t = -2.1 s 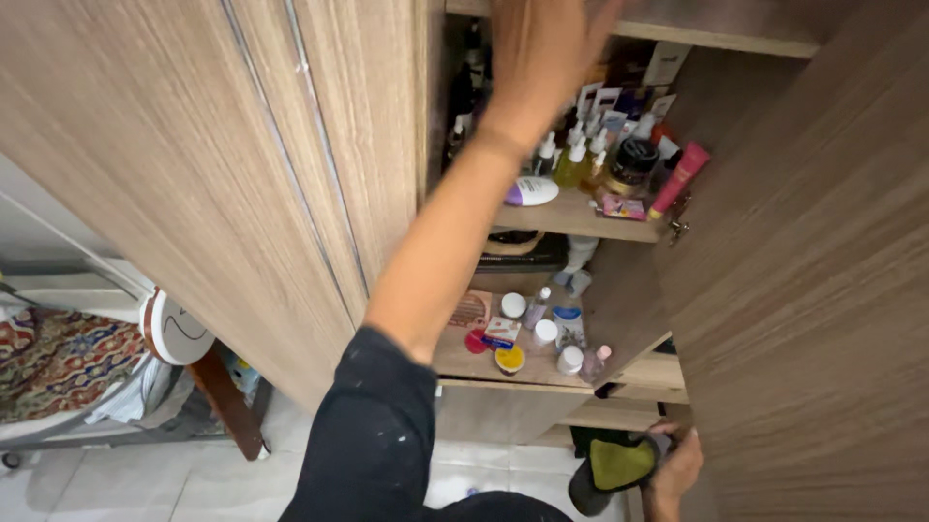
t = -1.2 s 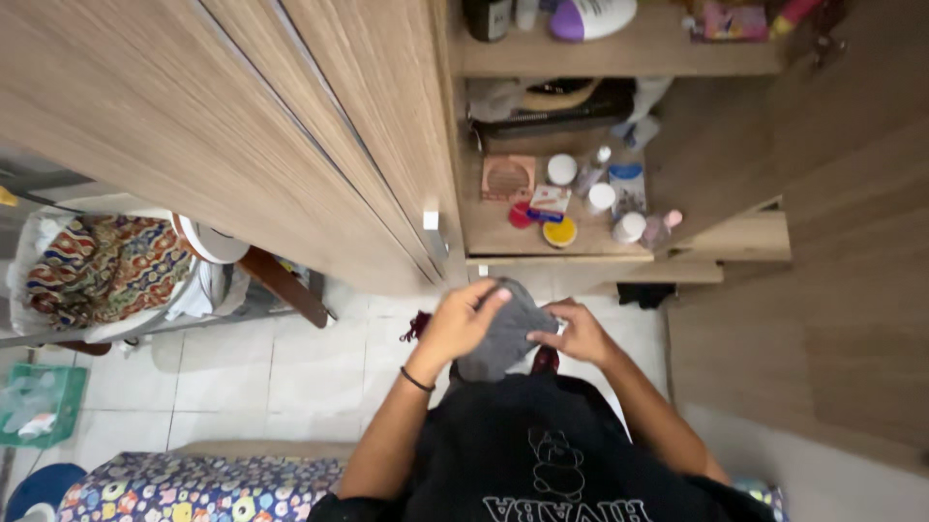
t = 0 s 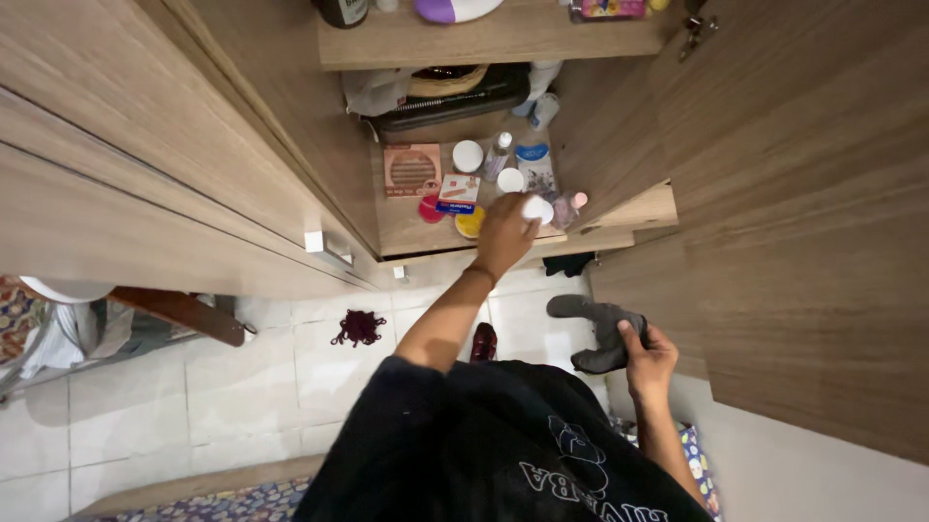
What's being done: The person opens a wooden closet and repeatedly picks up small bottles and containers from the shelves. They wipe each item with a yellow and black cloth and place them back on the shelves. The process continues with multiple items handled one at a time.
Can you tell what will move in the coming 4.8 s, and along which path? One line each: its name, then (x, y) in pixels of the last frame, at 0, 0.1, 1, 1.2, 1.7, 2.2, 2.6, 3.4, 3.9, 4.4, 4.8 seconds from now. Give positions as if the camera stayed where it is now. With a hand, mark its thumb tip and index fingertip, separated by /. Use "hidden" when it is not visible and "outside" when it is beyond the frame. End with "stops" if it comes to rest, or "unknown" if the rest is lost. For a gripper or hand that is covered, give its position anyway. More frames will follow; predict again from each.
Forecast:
grey and yellow cloth: (604, 331) (596, 328) (592, 320) (583, 320) (581, 311) (594, 324) (583, 326) (441, 305) (414, 311) (488, 322) (489, 340)
small white-lidded jar: (533, 209) (492, 217) (399, 226) (405, 222) (410, 242) stops
white cream jar with blue label: (509, 181) (509, 181) (509, 181) (509, 181) (509, 181) (509, 181) (515, 203) (458, 330) (430, 317) (473, 300) (474, 316)
left hand: (534, 220)/(529, 193) (501, 223)/(490, 198) (420, 230)/(412, 209) (412, 228)/(413, 207) (454, 247)/(446, 211) (508, 208)/(505, 194) (519, 217)/(509, 193) (440, 327)/(458, 327) (432, 313)/(446, 320) (471, 347)/(470, 294) (461, 366)/(466, 321)
right hand: (625, 322)/(624, 319) (621, 319)/(621, 315) (615, 318)/(615, 314) (608, 314)/(608, 310) (603, 313)/(603, 307) (619, 324)/(619, 319) (611, 320)/(609, 316) (498, 376)/(471, 299) (445, 343)/(427, 307) (502, 359)/(498, 281) (537, 271)/(503, 244)

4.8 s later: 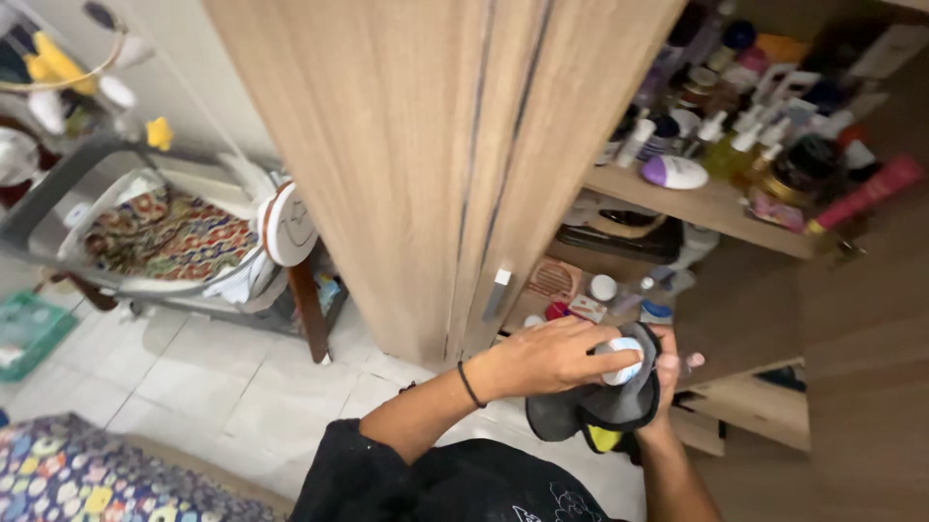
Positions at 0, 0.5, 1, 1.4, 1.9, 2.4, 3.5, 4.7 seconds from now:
grey and yellow cloth: (602, 403) (616, 379) (607, 355) (615, 397) (620, 377) (587, 357) (645, 351) (637, 366)
white cream jar with blue label: (621, 361) (610, 361) (598, 340) (616, 375) (602, 352) hidden (667, 313) (656, 336)
left hand: (606, 386)/(632, 347) (595, 382)/(612, 345) (590, 362)/(587, 323) (608, 400)/(615, 351) (603, 382)/(583, 330) (591, 319)/(610, 305) (636, 343)/(660, 292) (611, 350)/(659, 321)
right hand: (672, 360)/(643, 333) (650, 374)/(639, 326) (631, 355)/(629, 318) (664, 350)/(641, 333) (651, 368)/(640, 342) (593, 381)/(607, 347) (647, 335)/(651, 309) (633, 360)/(641, 323)

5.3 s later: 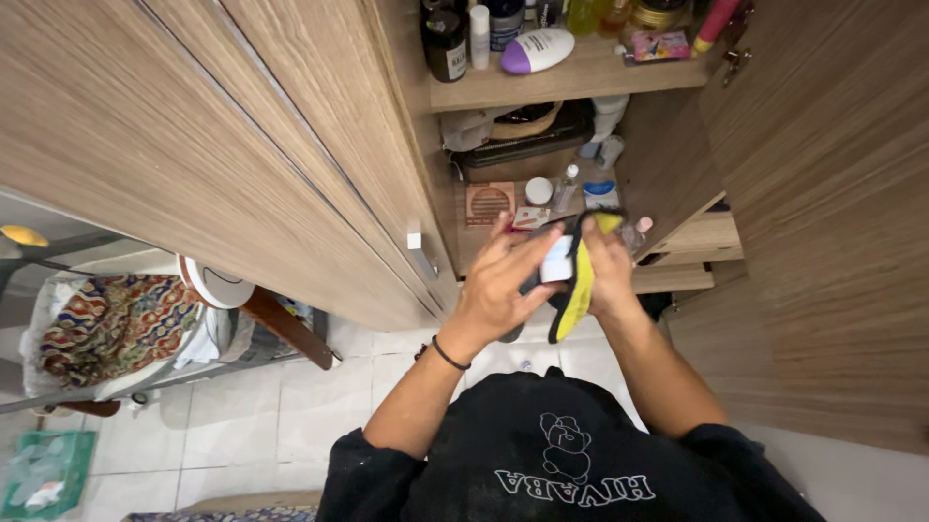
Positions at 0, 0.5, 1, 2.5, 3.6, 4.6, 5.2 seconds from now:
grey and yellow cloth: (576, 273) (570, 268) (576, 269) (562, 286) (561, 339) (556, 295) (602, 255)
white cream jar with blue label: (556, 260) (551, 256) (552, 267) (544, 287) (611, 308) (541, 268) (526, 257)
left hand: (556, 285)/(555, 227) (549, 283)/(554, 234) (551, 289)/(551, 245) (537, 303)/(548, 260) (601, 323)/(594, 274) (551, 288)/(544, 245) (539, 285)/(516, 232)
right hand: (586, 228)/(567, 233) (583, 234)/(576, 216) (590, 228)/(572, 219) (574, 224)/(543, 238) (561, 245)/(539, 244) (578, 216)/(547, 224) (644, 226)/(599, 208)

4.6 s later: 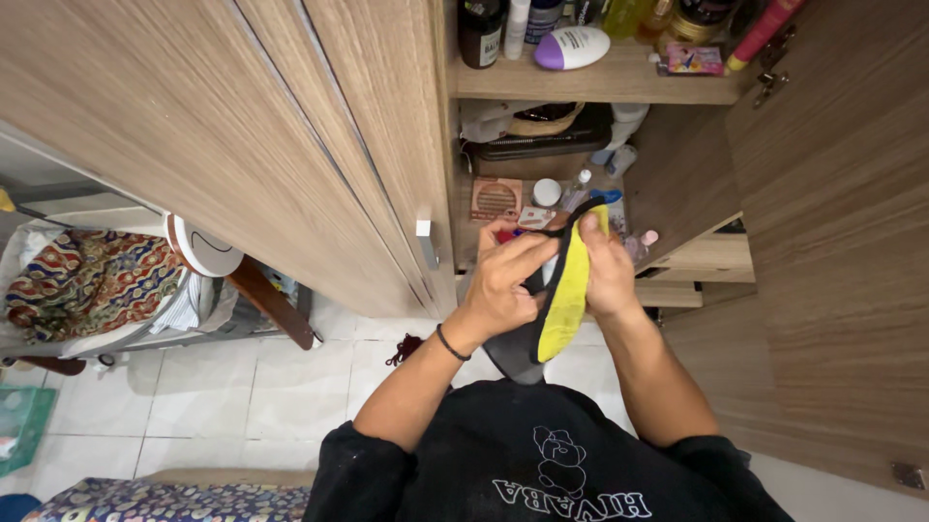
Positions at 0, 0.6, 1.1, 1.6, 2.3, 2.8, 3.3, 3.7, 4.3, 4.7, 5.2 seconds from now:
grey and yellow cloth: (559, 297) (608, 261) (570, 303) (573, 315) (554, 232) (545, 308) (580, 253) (552, 278) (573, 290) (564, 229) (556, 312)
white cream jar with blue label: (550, 268) (536, 255) (543, 284) (559, 271) (561, 268) (561, 265) (528, 252) (534, 252) (543, 251) (560, 260) (556, 276)
left hand: (557, 289)/(557, 245) (546, 285)/(528, 229) (545, 300)/(553, 254) (567, 296)/(558, 246) (530, 279)/(548, 246) (564, 295)/(560, 245) (544, 275)/(528, 229) (527, 281)/(548, 247) (558, 281)/(549, 222) (548, 282)/(551, 254) (559, 305)/(564, 257)
right hand: (589, 219)/(557, 225) (654, 237)/(610, 214) (581, 240)/(562, 247) (560, 228)/(531, 243) (575, 251)/(556, 249) (593, 222)/(560, 240) (618, 221)/(577, 208) (577, 235)/(553, 241) (599, 232)/(566, 231) (562, 261)/(561, 236) (589, 230)/(562, 249)

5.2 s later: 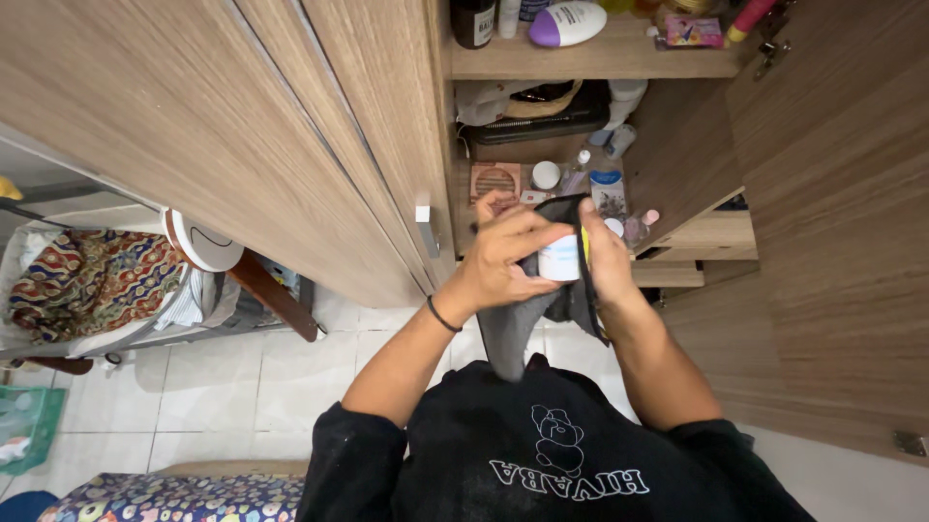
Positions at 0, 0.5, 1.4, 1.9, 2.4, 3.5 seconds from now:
grey and yellow cloth: (559, 293) (602, 257) (560, 297) (580, 235) (571, 244) (648, 322)
white cream jar with blue label: (559, 255) (555, 225) (600, 267) (554, 244) (553, 258) outside
left hand: (562, 285)/(567, 235) (560, 256)/(546, 181) (584, 295)/(582, 233) (562, 284)/(550, 221) (563, 281)/(569, 235) outside
right hand: (591, 209)/(564, 229) (619, 198)/(579, 192) (626, 215)/(586, 210) (573, 261)/(574, 221) (581, 243)/(571, 218) (672, 302)/(667, 300)

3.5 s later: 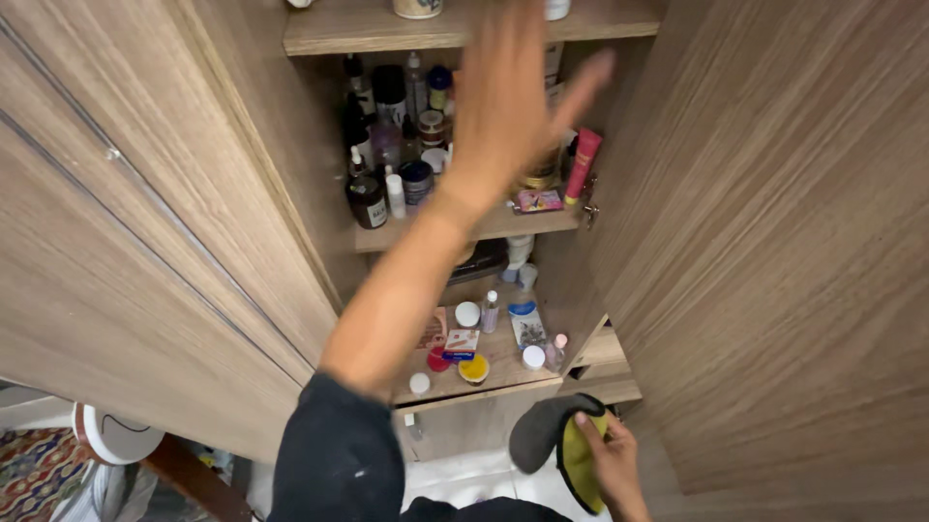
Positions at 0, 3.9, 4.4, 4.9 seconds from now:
grey and yellow cloth: (566, 442) (399, 344) (546, 446) (607, 461)
white cream jar with blue label: (533, 357) (533, 357) (533, 357) (521, 341)
left hand: (585, 91)/(553, 42) (380, 357)/(380, 336) (508, 404)/(508, 386) (524, 352)/(517, 326)

